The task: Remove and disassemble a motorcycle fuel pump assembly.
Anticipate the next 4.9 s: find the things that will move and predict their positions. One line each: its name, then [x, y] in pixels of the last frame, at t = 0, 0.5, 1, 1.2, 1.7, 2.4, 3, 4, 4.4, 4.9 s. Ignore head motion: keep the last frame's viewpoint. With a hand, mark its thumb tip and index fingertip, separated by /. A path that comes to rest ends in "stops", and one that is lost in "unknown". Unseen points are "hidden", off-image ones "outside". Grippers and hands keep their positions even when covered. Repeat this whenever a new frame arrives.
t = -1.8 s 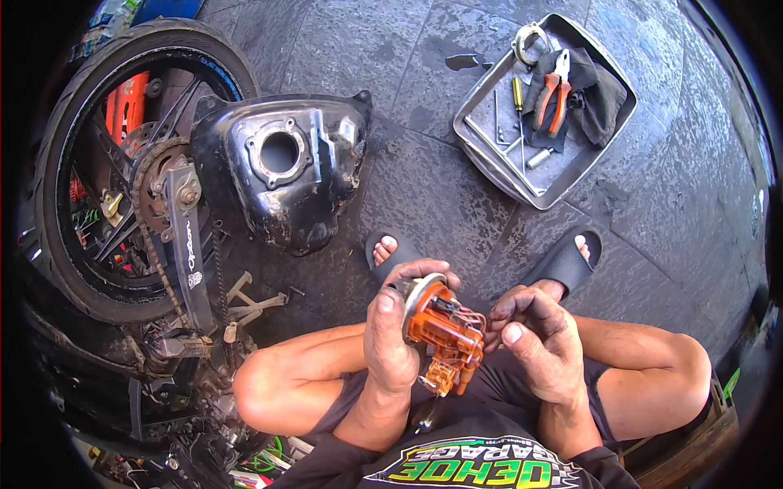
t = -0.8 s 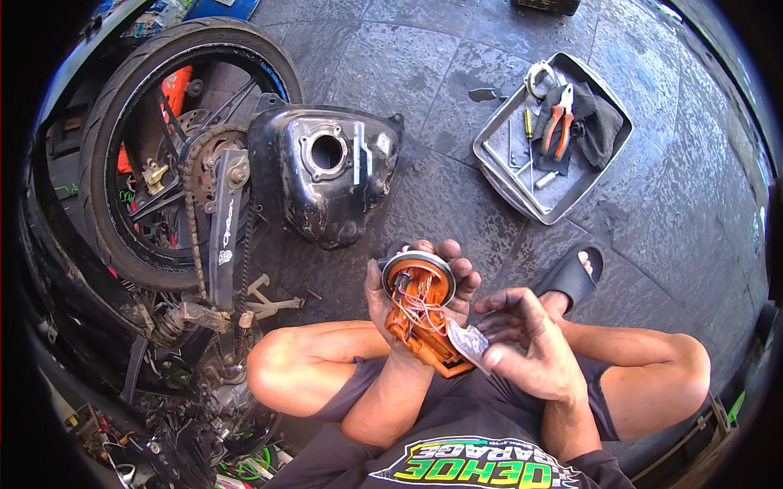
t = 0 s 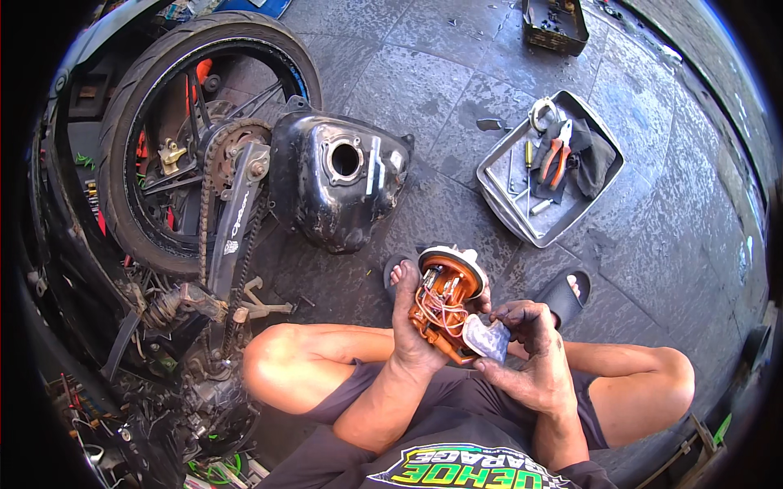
orange fuel pump assembly: [447, 303] [453, 295] [485, 293] [493, 313] [502, 332] [483, 330] [483, 304] [494, 271] [475, 301] [444, 295]
small orange plastic pipe: [442, 344] [444, 328] [481, 313] [501, 322] [517, 328] [569, 334] hidden [521, 145] stops
flat mesh fuel strainer: [486, 339] [488, 335] [514, 314] [521, 315] [556, 356] [537, 340] [532, 283] [538, 230] [505, 238] [457, 233]
yellow-handled screwdriver: [529, 160] [529, 160] [529, 160] [529, 160] [529, 160] [529, 160] [529, 160] [527, 150] [573, 138] [551, 186]
left hand: [393, 264]/[467, 257] [392, 267]/[464, 257] [431, 266]/[456, 256] [461, 308]/[457, 253] [499, 372]/[498, 290] [493, 366]/[485, 292] [440, 285]/[475, 272] [476, 282]/[482, 250] [476, 330]/[475, 263] [421, 299]/[430, 270]
right hand: [476, 365]/[506, 316] [479, 357]/[512, 319] [510, 335]/[522, 308] [536, 326]/[525, 309] [557, 317]/[544, 317] [565, 358]/[556, 329] [521, 203]/[535, 216] [538, 197]/[530, 191] [581, 153]/[579, 155] [550, 182]/[558, 177]

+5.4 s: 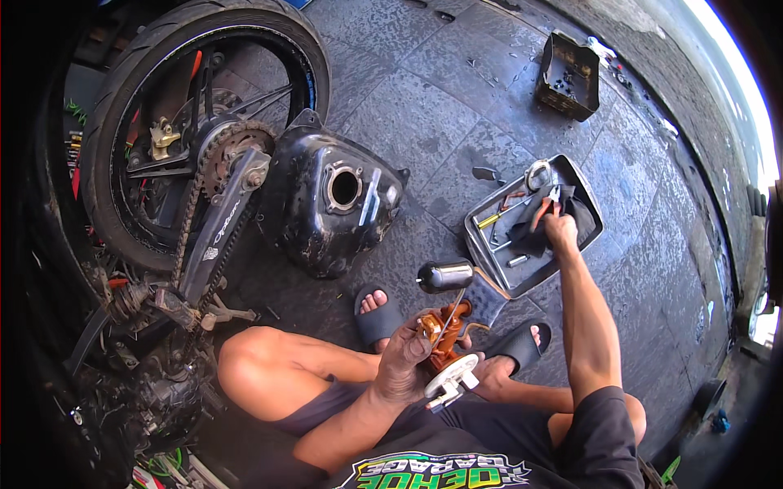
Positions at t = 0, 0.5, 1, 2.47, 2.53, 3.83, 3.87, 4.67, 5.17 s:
orange fuel pump assembly: [444, 345] [436, 361] [430, 375] [451, 395] [455, 397] [456, 394] [458, 394] [454, 408] [451, 394]
flat mesh fuel strainer: [483, 300] [492, 323] [483, 335] [506, 376] [509, 381] [434, 351] [437, 350] [448, 360] [427, 352]
orange-handled pliers: [548, 207] [654, 213] [522, 405] [575, 360] [570, 371] [543, 446] [542, 441] [516, 429] [507, 424]
left hand: [409, 343]/[449, 310] [439, 372]/[445, 330] [435, 388]/[434, 343] [445, 400]/[462, 360] [447, 402]/[468, 364] [456, 396]/[450, 360] [457, 398]/[451, 362] [460, 402]/[440, 383] [448, 389]/[444, 364]
right hand: [543, 214]/[548, 223] [659, 276]/[640, 206] [561, 436]/[560, 398] [539, 412]/[552, 365] [522, 415]/[540, 359] [576, 460]/[589, 437] [574, 457]/[588, 435] [561, 443]/[577, 429] [550, 436]/[574, 422]

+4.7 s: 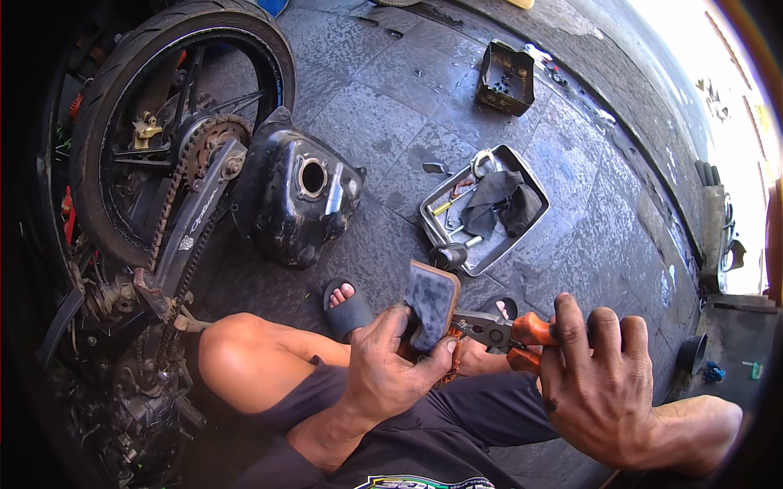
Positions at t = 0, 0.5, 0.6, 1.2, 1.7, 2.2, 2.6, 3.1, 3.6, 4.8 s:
orange fuel pump assembly: [445, 351] [440, 338] [442, 334] [426, 361] [407, 365] [403, 376] [411, 373] [437, 360] [439, 338] [421, 311]
flat mesh fuel strainer: [431, 302] [411, 299] [415, 290] [434, 291] [419, 303] [428, 314] [441, 308] [458, 296] [471, 226] [455, 200]
orange-handled pliers: [514, 335] [504, 327] [520, 328] [532, 345] [506, 356] [498, 360] [502, 351] [511, 241] [494, 201] [489, 223]
left hand: [451, 342]/[427, 328] [436, 330]/[428, 311] [434, 328]/[432, 306] [389, 322]/[443, 312] [365, 327]/[439, 333] [371, 330]/[444, 331] [382, 319]/[455, 336] [404, 322]/[448, 338] [418, 313]/[443, 305] [389, 289]/[430, 281]
right hand: [559, 364]/[571, 342] [547, 356]/[565, 335] [559, 360]/[576, 330] [568, 388]/[551, 355] [556, 370]/[565, 345] [547, 382]/[556, 355] [547, 376]/[562, 359] [497, 306]/[501, 285] [480, 222]/[488, 228] [518, 207]/[524, 209]

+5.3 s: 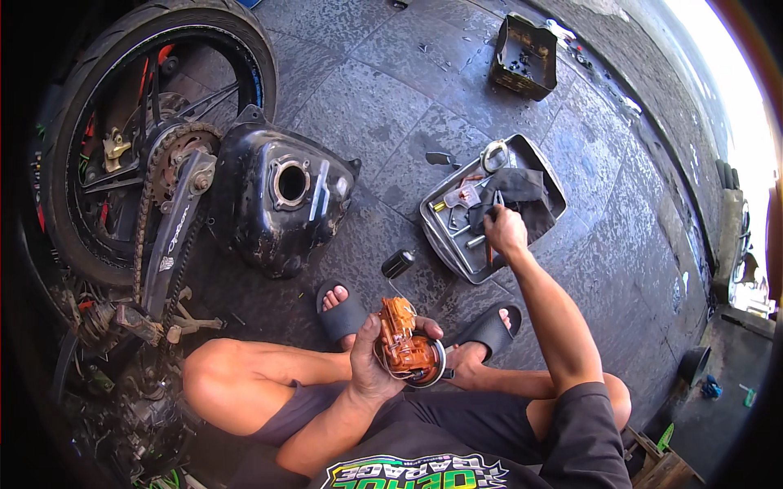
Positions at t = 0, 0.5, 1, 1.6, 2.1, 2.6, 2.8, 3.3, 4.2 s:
orange fuel pump assembly: [405, 341] [407, 330] [422, 315] [426, 322] [420, 329] [428, 329] [429, 332] [435, 341] [424, 331]
black and yellow screwdriver: hidden hidden hidden [506, 309] [468, 400] [450, 369] [445, 397] [458, 406] [459, 367]
left hand: [362, 317]/[415, 308] [366, 316]/[422, 300] [398, 331]/[410, 287] [415, 346]/[409, 307] [402, 336]/[409, 312] [414, 351]/[410, 318] [412, 347]/[410, 318] [423, 354]/[418, 321] [407, 349]/[405, 318]
right hand: [485, 216]/[492, 213] [511, 222]/[525, 225] [521, 220]/[541, 215] [474, 328]/[479, 304] [446, 393]/[452, 382] [448, 368]/[452, 350] [446, 387]/[442, 364] [445, 396]/[446, 378] [450, 359]/[459, 356]

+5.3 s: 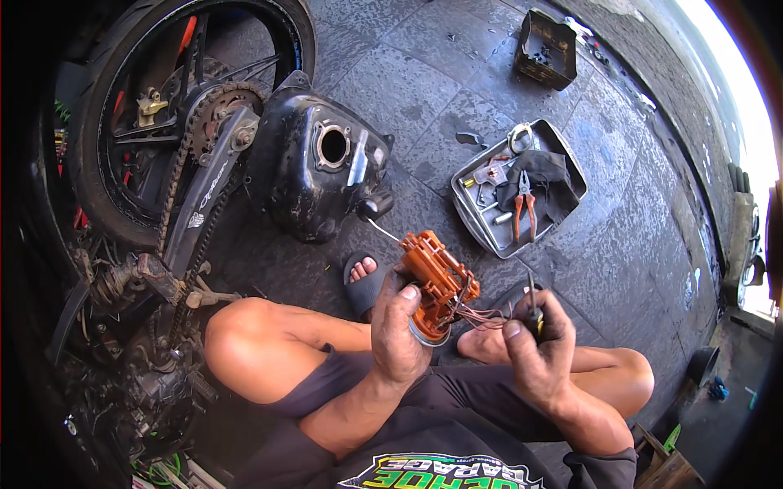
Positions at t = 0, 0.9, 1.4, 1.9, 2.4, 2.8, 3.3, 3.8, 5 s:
orange fuel pump assembly: [436, 281] [443, 273] [444, 276] [441, 281] [434, 279] [426, 274] [422, 275] [429, 289] [430, 337]
black and yellow screwdriver: [535, 308] [485, 312] [473, 309] [471, 303] [459, 299] [454, 293] hidden hidden [448, 361]
left hand: [408, 292]/[425, 252] [455, 316]/[421, 264] [452, 317]/[421, 272] [462, 319]/[425, 290] [453, 317]/[423, 291] [459, 308]/[417, 289] [433, 319]/[406, 285] [416, 300]/[410, 261] [394, 285]/[456, 314]
right hand: [509, 320]/[515, 321] [503, 341]/[498, 290] [502, 354]/[485, 305] [512, 350]/[483, 303] [497, 329]/[473, 305] [475, 330]/[461, 292] [466, 354]/[457, 298] [460, 387]/[455, 328] [490, 415]/[455, 363]

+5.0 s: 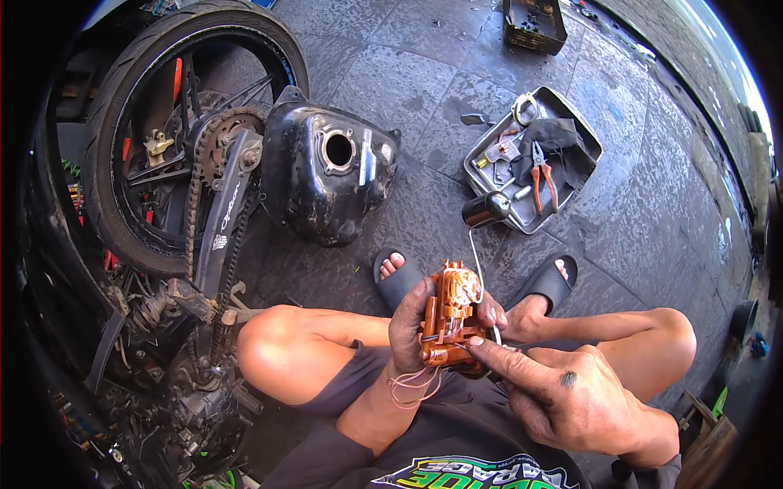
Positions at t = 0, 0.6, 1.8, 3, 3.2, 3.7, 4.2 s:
orange fuel pump assembly: [451, 320] [453, 327] [474, 339] [483, 342] stops
black and yellow screwdriver: [471, 342] hidden [490, 337] [492, 341] [490, 343] hidden hidden
left hand: [409, 272]/[475, 294] [421, 272]/[482, 297] [452, 293]/[491, 291] [458, 290]/[494, 299] [462, 296]/[495, 293] [451, 295]/[489, 312] [448, 298]/[495, 318]
right hand: [522, 396]/[476, 343] [523, 378]/[492, 334] [525, 378]/[504, 329] [540, 375]/[509, 333] [549, 386]/[510, 342] [550, 386]/[508, 343] [531, 397]/[498, 343]

